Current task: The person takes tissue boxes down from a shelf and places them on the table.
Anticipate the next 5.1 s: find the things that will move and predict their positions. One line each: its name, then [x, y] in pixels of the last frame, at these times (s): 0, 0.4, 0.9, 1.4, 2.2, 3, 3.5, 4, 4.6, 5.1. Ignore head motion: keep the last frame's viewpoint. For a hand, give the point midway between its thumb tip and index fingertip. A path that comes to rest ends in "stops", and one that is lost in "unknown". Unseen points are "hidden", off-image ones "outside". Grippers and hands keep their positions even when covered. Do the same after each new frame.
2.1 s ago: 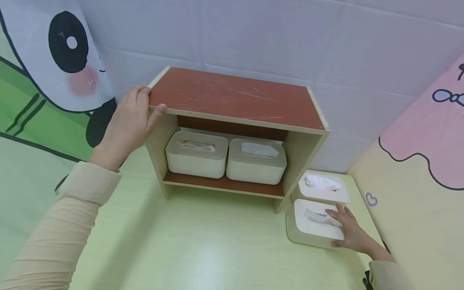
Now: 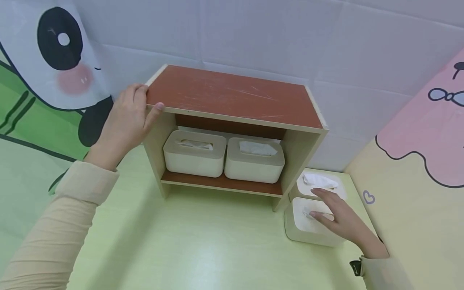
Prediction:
right hand: [305, 202] [289, 201] [269, 192] [255, 174] [250, 150] [246, 146] [245, 148] [245, 152] [245, 156] [246, 156]

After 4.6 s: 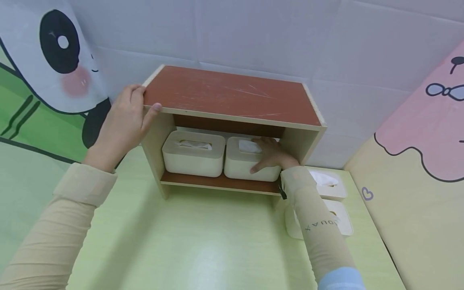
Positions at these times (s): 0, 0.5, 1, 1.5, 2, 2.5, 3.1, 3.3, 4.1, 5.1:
cream tissue box: [254, 159] [254, 159] [254, 159] [254, 160] [255, 161] [256, 163] [254, 168] [254, 172] [250, 193] [248, 219]
right hand: [245, 154] [245, 155] [245, 155] [246, 156] [246, 158] [248, 159] [245, 167] [246, 171] [243, 193] [242, 219]

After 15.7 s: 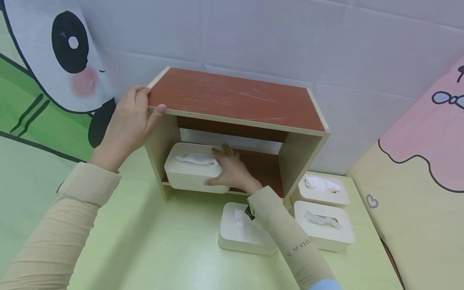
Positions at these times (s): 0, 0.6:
cream tissue box: [198, 168] [191, 179]
right hand: [202, 165] [196, 177]

